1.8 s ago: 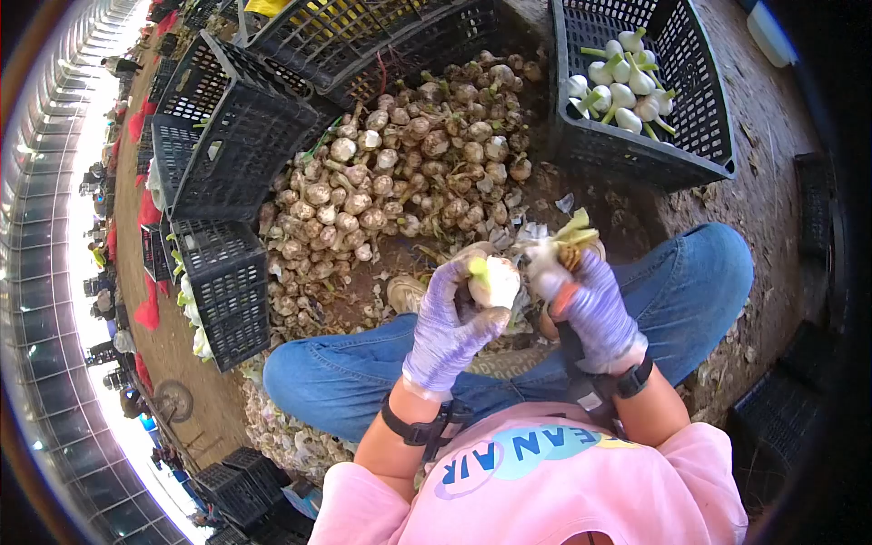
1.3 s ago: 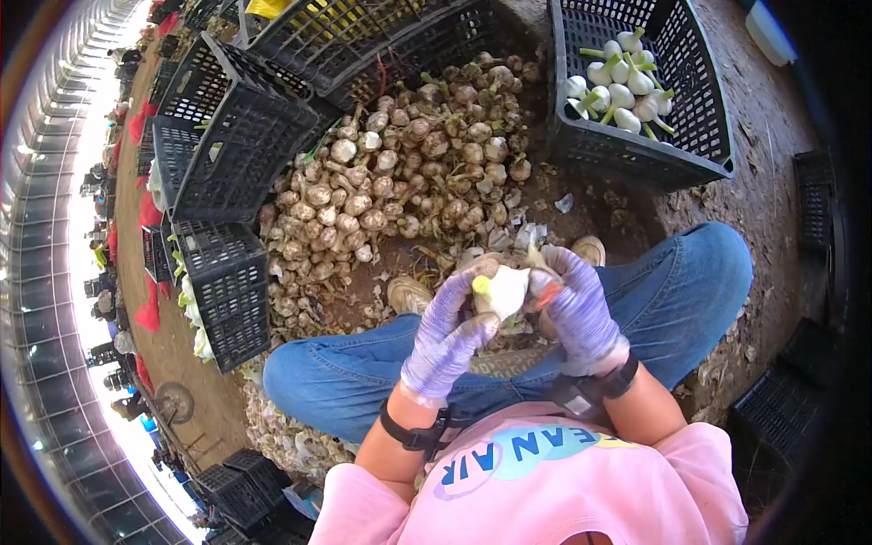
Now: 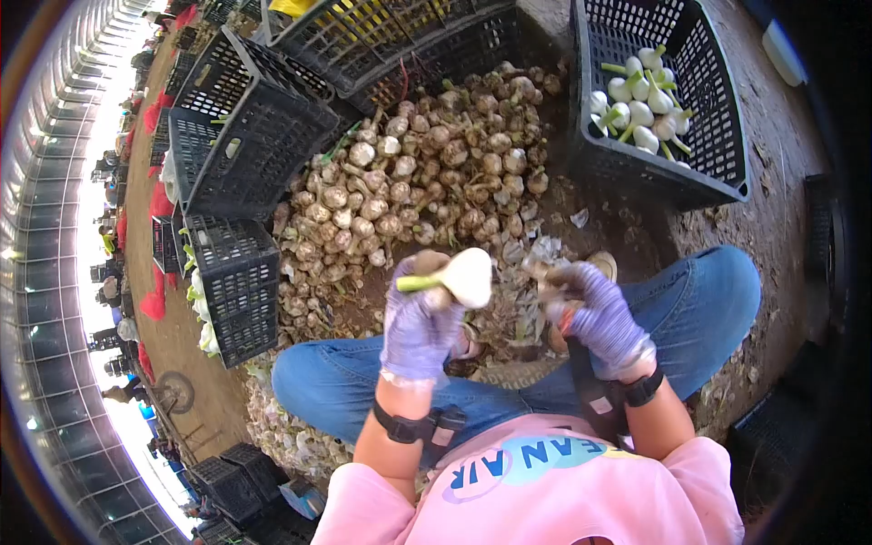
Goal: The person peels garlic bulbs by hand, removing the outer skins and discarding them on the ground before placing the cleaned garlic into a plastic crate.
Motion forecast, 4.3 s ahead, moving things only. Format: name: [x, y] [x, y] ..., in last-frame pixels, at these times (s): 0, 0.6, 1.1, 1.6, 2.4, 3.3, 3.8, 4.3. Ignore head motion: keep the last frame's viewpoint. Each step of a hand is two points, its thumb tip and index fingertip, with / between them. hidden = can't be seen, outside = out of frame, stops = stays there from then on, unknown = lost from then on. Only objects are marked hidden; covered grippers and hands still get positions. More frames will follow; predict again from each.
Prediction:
garlic bulb with green stem: hidden hidden [469, 217] [506, 312] [501, 305] [513, 321] [507, 309] [512, 312]
left hand: [443, 297]/[431, 271] [483, 220]/[473, 206] [485, 216]/[461, 208] [508, 335]/[495, 249] [481, 299]/[492, 265] [529, 352]/[509, 290] [522, 321]/[499, 283] [500, 328]/[504, 303]
right hand: [552, 308]/[555, 280] [538, 301]/[531, 279] [541, 279]/[537, 258] [529, 292]/[520, 272] [556, 303]/[541, 290] [539, 312]/[528, 297] [539, 312]/[527, 303] [602, 261]/[581, 256]

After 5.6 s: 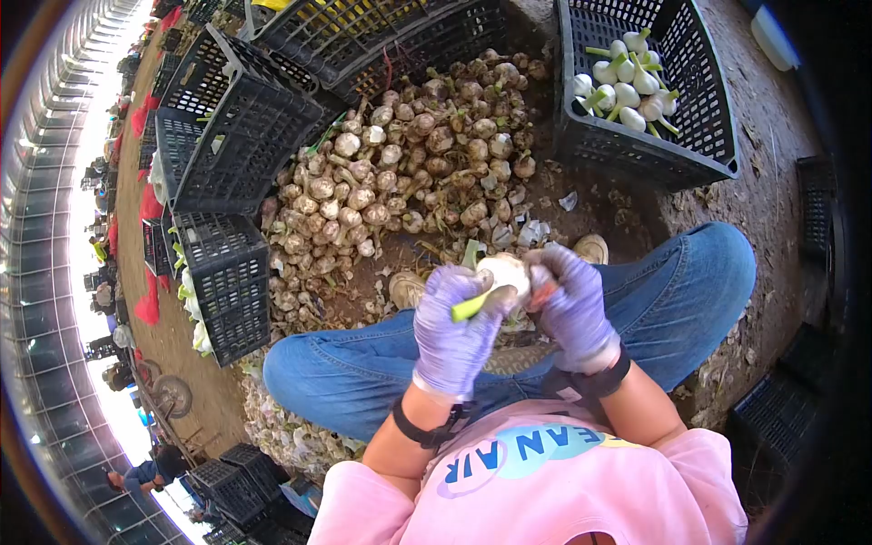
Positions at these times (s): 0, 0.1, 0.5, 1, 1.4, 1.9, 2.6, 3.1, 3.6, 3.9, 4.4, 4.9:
garlic bulb with green stem: [501, 281] [508, 291] [464, 278] [484, 305] [483, 298] [486, 300] [611, 89] [665, 126] stops
large garlic bulb with green stem: hidden hidden hidden hidden hidden hidden hidden [467, 212] [461, 237] [477, 288] [471, 296] [492, 288]
left hand: [508, 298]/[484, 287] [492, 299]/[472, 283] [434, 286]/[433, 258] [463, 301]/[453, 283] [463, 291]/[452, 288] [462, 289]/[458, 274] [471, 124]/[462, 102] [485, 213]/[458, 210] [478, 279]/[427, 215] [521, 337]/[440, 263] [413, 269]/[490, 277] [511, 295]/[484, 261]
right hand: [532, 272]/[526, 266] [560, 240]/[547, 240] [534, 307]/[527, 274] [513, 312]/[514, 298] [526, 281]/[515, 272] [529, 292]/[524, 268] [524, 269]/[519, 269] [521, 246]/[523, 225] [519, 263]/[503, 260] [512, 276]/[503, 256] [525, 305]/[514, 276] [527, 298]/[513, 264]

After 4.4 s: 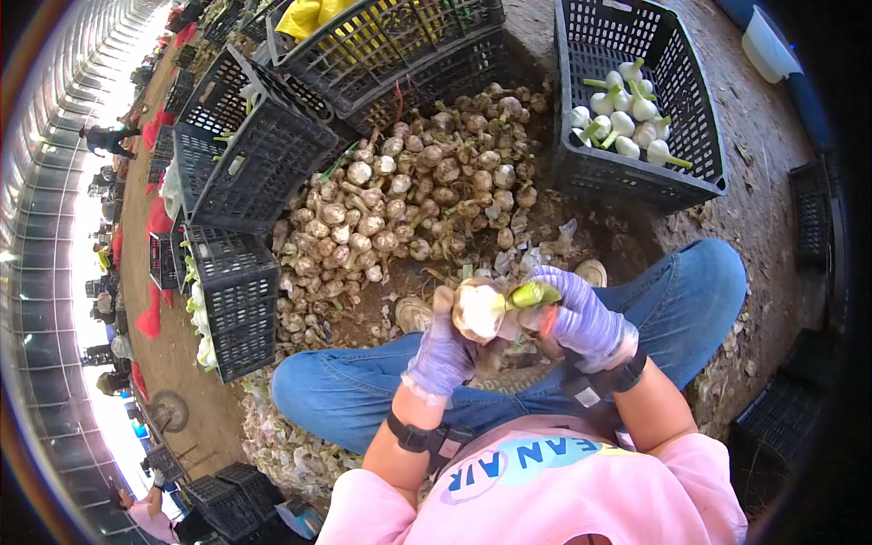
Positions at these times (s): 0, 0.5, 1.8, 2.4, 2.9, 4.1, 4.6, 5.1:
large garlic bulb with green stem: [478, 309] [497, 305] [414, 249] [490, 278] [574, 94] hidden hidden hidden
garlic bulb with green stem: hidden hidden hidden hidden hidden [447, 198] [469, 303] [476, 313]
left hand: [426, 284]/[495, 294] [514, 310]/[489, 282] [373, 285]/[386, 259] [453, 275]/[475, 267] [519, 168]/[510, 127] [457, 194]/[438, 179] [496, 337]/[460, 272] [497, 352]/[473, 281]
right hand: [527, 316]/[517, 291] [529, 311]/[516, 282] [573, 307]/[567, 251] [582, 214]/[581, 212] [529, 280]/[524, 259] [529, 255]/[524, 251] [495, 286]/[487, 269] [512, 305]/[504, 285]

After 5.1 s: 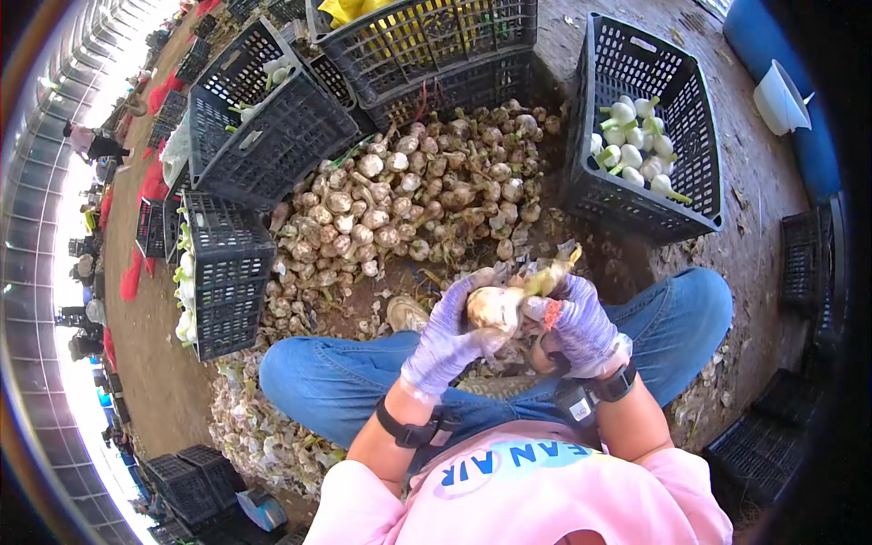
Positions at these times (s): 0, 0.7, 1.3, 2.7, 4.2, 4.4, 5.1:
garlic bulb with green stem: [493, 309] [491, 308] [508, 286] [647, 119] [658, 144] stops
garlic bulb with green stem: hidden hidden hidden hidden [505, 307] [515, 304] [512, 282]
left hand: [513, 348]/[490, 280] [457, 271]/[507, 291] [493, 308]/[492, 289] [473, 175]/[463, 160] [471, 285]/[520, 282] [516, 297]/[516, 279] [512, 293]/[503, 251]
right hand: [531, 304]/[523, 285] [528, 321]/[521, 304] [583, 271]/[557, 259] [557, 274]/[559, 265] [537, 309]/[536, 291] [549, 299]/[548, 273] [586, 276]/[564, 268]

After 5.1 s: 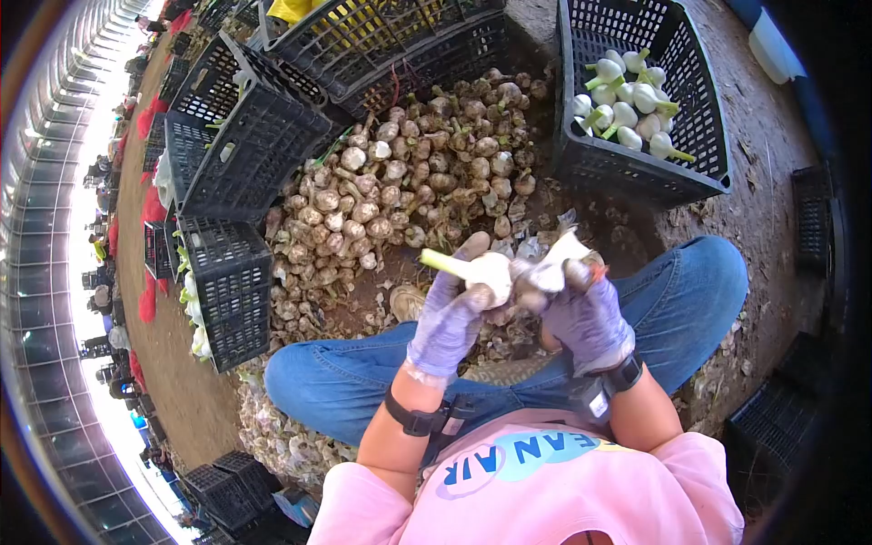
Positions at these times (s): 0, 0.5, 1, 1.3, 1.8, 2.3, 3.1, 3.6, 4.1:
garlic bulb with green stem: [488, 278] [501, 290] [502, 309] [509, 319] [502, 308] [511, 283] [514, 303] [459, 285] [471, 276]
left hand: [485, 293]/[480, 241] [497, 315]/[480, 257] [519, 331]/[496, 274] [510, 327]/[509, 294] [471, 290]/[503, 277] [494, 293]/[486, 272] [496, 320]/[502, 301] [447, 295]/[455, 272] [443, 274]/[462, 269]
right hand: [571, 264]/[547, 256] [538, 298]/[530, 267] [540, 298]/[529, 276] [529, 297]/[522, 284] [539, 308]/[533, 277] [555, 290]/[530, 288] [549, 288]/[544, 270] [541, 302]/[538, 267] [583, 250]/[568, 242]

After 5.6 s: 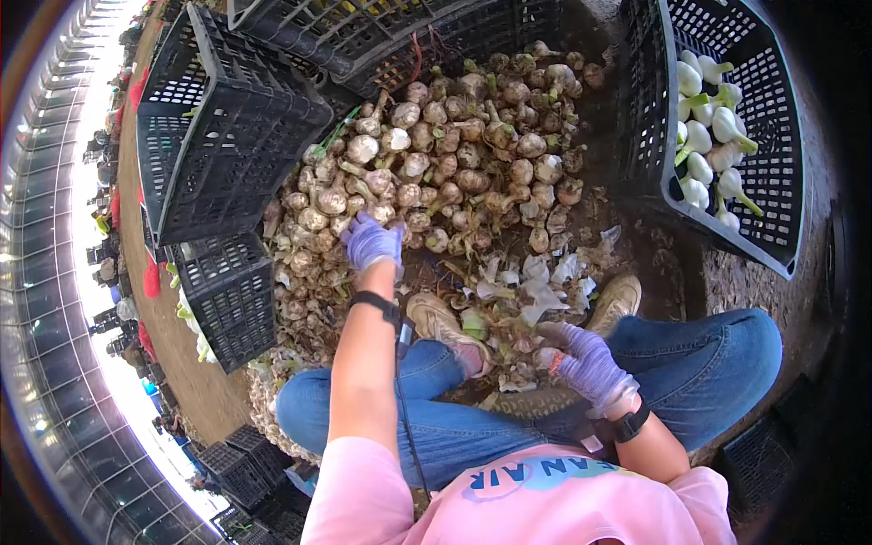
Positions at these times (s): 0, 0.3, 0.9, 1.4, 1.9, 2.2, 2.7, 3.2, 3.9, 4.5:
large garlic bulb with green stem: [376, 218] [418, 211] [549, 416] [548, 417] [553, 420] [554, 433] [551, 445] [525, 444] [527, 347] [790, 173]
left hand: [398, 223]/[367, 216] [435, 227]/[398, 210] [547, 429]/[555, 391] [529, 438]/[539, 360] [537, 426]/[544, 408] [533, 448]/[538, 423] [540, 455]/[543, 434] [476, 457]/[497, 382] [481, 349]/[501, 329] [456, 216]/[436, 135]
right hand: [546, 355]/[544, 328] [552, 346]/[549, 320] [587, 421]/[582, 384] [618, 426]/[591, 389] [662, 378]/[638, 346] [597, 428]/[577, 389] [595, 449]/[583, 419] [564, 477]/[552, 441] [561, 410]/[575, 350] [548, 384]/[550, 364]

